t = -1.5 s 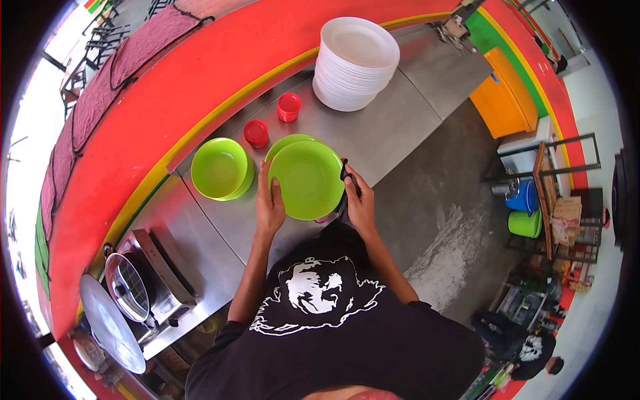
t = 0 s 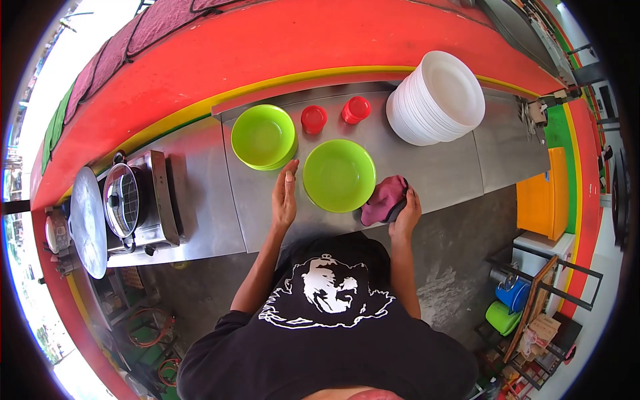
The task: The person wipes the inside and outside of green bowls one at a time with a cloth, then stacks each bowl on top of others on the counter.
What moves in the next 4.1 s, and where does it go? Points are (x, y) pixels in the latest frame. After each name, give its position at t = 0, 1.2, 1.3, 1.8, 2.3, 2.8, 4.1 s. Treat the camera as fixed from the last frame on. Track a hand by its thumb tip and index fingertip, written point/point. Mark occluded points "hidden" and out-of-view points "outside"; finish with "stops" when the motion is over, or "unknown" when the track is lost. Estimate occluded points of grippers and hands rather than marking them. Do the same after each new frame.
green bowl: (263, 135) (263, 135) (263, 135) (263, 134) (261, 135) (240, 166) (260, 259)
pink and dark gray cloth: (385, 201) (273, 218) (277, 206) (279, 165) (289, 154) (280, 182) (272, 268)
left hand: (287, 175)/(292, 161) (237, 207)/(240, 198) (230, 191)/(234, 182) (236, 134)/(233, 125) (230, 138)/(230, 126) (207, 176)/(218, 163) (224, 259)/(238, 245)
right hand: (411, 189)/(405, 184) (284, 207)/(273, 206) (286, 191)/(272, 191) (276, 151)/(279, 154) (282, 142)/(289, 135) (262, 184)/(266, 173) (261, 310)/(261, 277)

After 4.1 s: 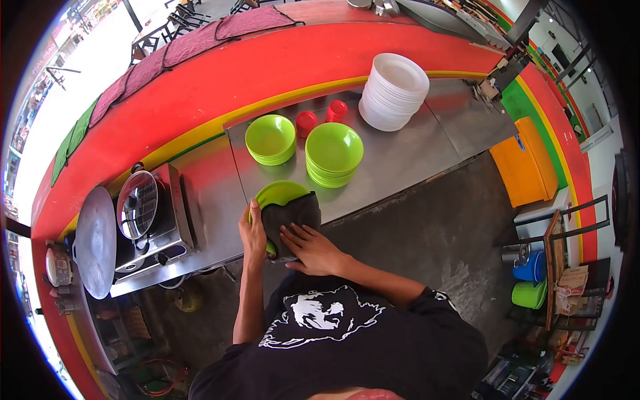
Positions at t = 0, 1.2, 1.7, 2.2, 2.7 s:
green bowl: (282, 208) (255, 201) (252, 191) (259, 183) (244, 188)
pink and dark gray cloth: (293, 220) (267, 215) (266, 205) (268, 202) (255, 207)
left hand: (251, 200)/(260, 202) (231, 188)/(242, 190) (228, 181)/(240, 186) (236, 170)/(247, 179) (223, 174)/(234, 179)
right hand: (287, 269)/(283, 234) (246, 250)/(265, 217) (242, 221)/(252, 190) (236, 234)/(242, 202) (247, 244)/(255, 210)

